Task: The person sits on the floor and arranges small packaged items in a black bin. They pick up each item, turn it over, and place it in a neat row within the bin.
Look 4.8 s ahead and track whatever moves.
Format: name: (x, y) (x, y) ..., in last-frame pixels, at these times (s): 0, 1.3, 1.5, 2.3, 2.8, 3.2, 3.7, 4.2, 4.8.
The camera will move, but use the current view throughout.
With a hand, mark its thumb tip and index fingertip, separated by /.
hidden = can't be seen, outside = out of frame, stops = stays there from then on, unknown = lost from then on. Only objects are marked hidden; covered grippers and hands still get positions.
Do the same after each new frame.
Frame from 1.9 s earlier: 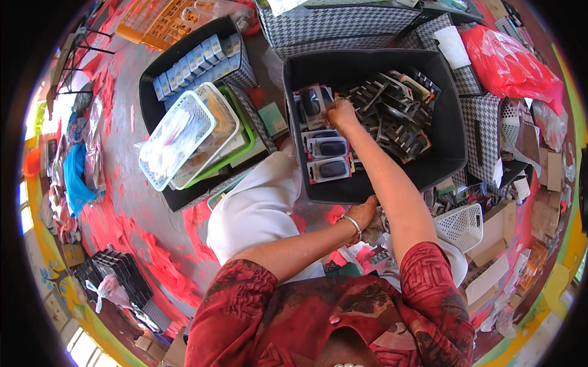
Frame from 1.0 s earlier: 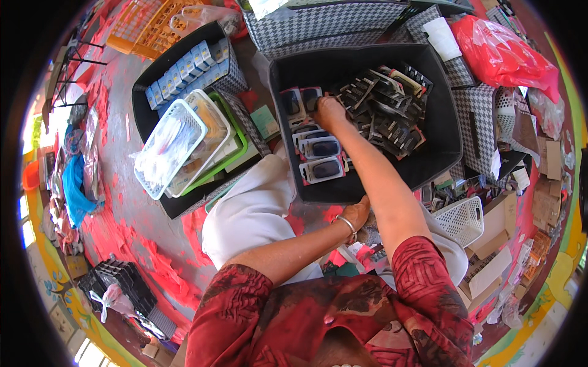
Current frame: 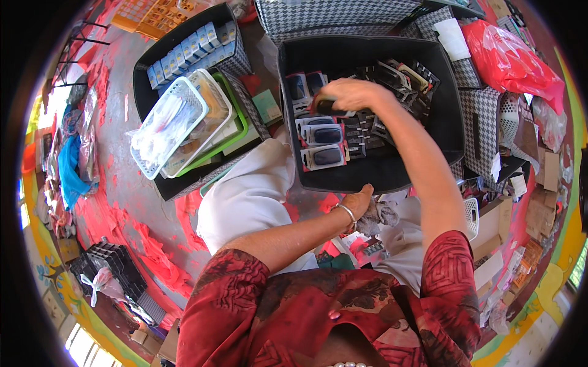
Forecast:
white blister pack with black item: (329, 106) (315, 110) stops
card of black hair clips: (356, 136) (351, 132) (350, 131) (419, 115) (415, 127) stops
right hand: (339, 106)/(318, 103) (357, 141)/(362, 137) (354, 140)/(364, 132) (429, 127)/(433, 123) (375, 160)/(368, 145) (362, 158)/(361, 138) (364, 155)/(358, 143) (373, 85)/(379, 75) (369, 143)/(371, 136)

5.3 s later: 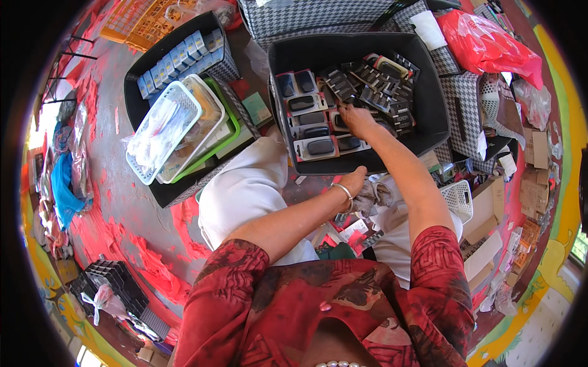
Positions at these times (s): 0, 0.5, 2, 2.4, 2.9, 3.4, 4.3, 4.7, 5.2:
white blister pack with blue-gray item: hidden hidden (330, 132) (318, 128) stops
cream blister pack with black item: hidden hidden hidden hidden hidden (361, 104) (340, 110) stops
left hand: (365, 167)/(363, 183) (358, 167)/(357, 182) (363, 170)/(359, 180) (363, 170)/(359, 187) (364, 172)/(353, 187) (363, 170)/(356, 186) (362, 169)/(351, 185) (358, 172)/(352, 190) (363, 177)/(361, 185)
right hand: (350, 122)/(346, 113) (344, 126)/(344, 117) (324, 130)/(317, 117) (308, 124)/(302, 115) (343, 87)/(347, 82) (371, 102)/(369, 101) (349, 108)/(348, 101) (343, 103)/(343, 102) (324, 92)/(330, 86)

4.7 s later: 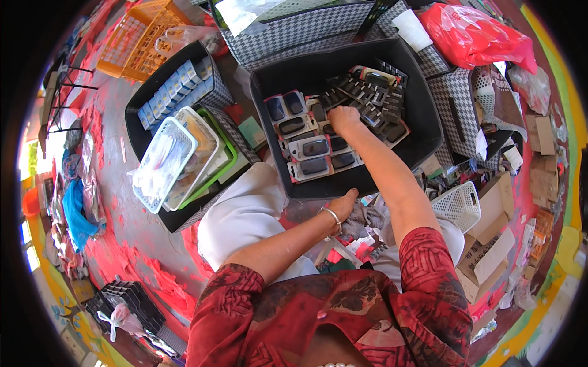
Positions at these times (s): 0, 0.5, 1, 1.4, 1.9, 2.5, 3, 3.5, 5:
white blister pack with black item: hidden hidden (324, 86) (343, 82) (309, 121) (337, 105) (315, 99) (303, 165) (314, 166)
right hand: (334, 119)/(335, 118) (316, 110)/(321, 103) (325, 83)/(332, 86) (346, 78)/(348, 79) (320, 124)/(317, 115) (332, 105)/(343, 99) (314, 100)/(319, 89) (301, 165)/(302, 161) (367, 113)/(372, 98)

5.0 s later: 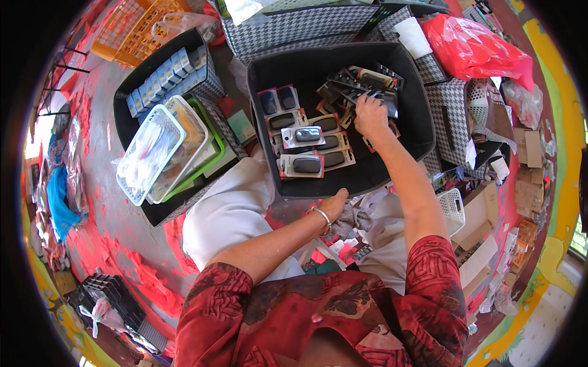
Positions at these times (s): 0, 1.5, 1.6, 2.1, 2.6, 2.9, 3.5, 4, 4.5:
bunch of blister packs: (360, 95) (423, 85) (428, 92) (473, 157) (297, 138) (293, 155) (287, 164) stops
left hand: (345, 190)/(338, 203) (345, 185)/(343, 198) (345, 184)/(342, 196) (340, 170)/(342, 184) (346, 183)/(347, 195) (344, 188)/(342, 200) (342, 191)/(339, 206) (343, 193)/(338, 209) (345, 191)/(343, 207)
right hand: (360, 115)/(366, 100) (427, 100)/(431, 93) (434, 109)/(436, 99) (468, 180)/(474, 160) (310, 160)/(315, 146) (295, 162)/(309, 162) (330, 116)/(334, 119) (352, 111)/(353, 107) (380, 124)/(371, 123)

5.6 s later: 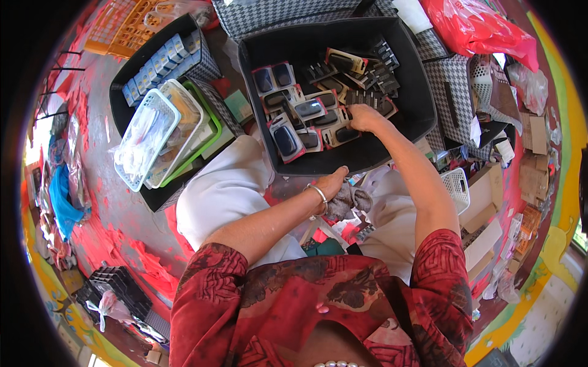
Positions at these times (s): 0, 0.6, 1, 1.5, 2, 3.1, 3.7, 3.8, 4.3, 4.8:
red-edged blister pack with blue item: hidden hidden hidden (345, 52) (271, 88) (279, 94) stops
tan blister pack with black item: hidden hidden hidden (331, 84) (331, 84) (305, 89) (310, 89) stops
right hand: (348, 127)/(352, 120) (351, 97)/(354, 95) (327, 73)/(321, 69) (358, 53)/(353, 52) (284, 82)/(278, 81) (307, 85)/(306, 81) (327, 92)/(311, 79) (325, 91)/(309, 78) (311, 76)/(310, 65) (298, 89)/(306, 84)

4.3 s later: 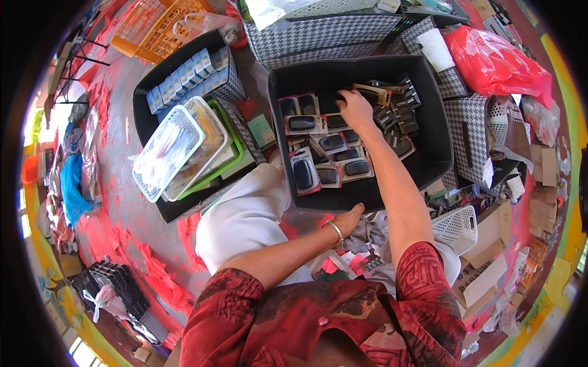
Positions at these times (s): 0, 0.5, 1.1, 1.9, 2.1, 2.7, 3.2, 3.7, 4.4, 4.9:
cream blister pack with dark item: hidden hidden (347, 94) (336, 104) stops
card of black hair clips: hidden hidden hidden hidden hidden hidden (390, 84) (415, 82) (393, 146) (375, 137)
left hand: (364, 202)/(352, 220) (358, 202)/(356, 209) (363, 202)/(350, 219) (362, 202)/(349, 223) (362, 202)/(350, 222) (365, 203)/(349, 224) (363, 204)/(353, 224) (365, 199)/(357, 213) stops
right hand: (335, 109)/(335, 98) (321, 121)/(329, 117) (361, 103)/(361, 105) (356, 102)/(356, 102) (366, 96)/(367, 91) (354, 91)/(356, 92) (367, 87)/(368, 86) (429, 90)/(433, 93) (409, 142)/(410, 132) (385, 134)/(385, 130)

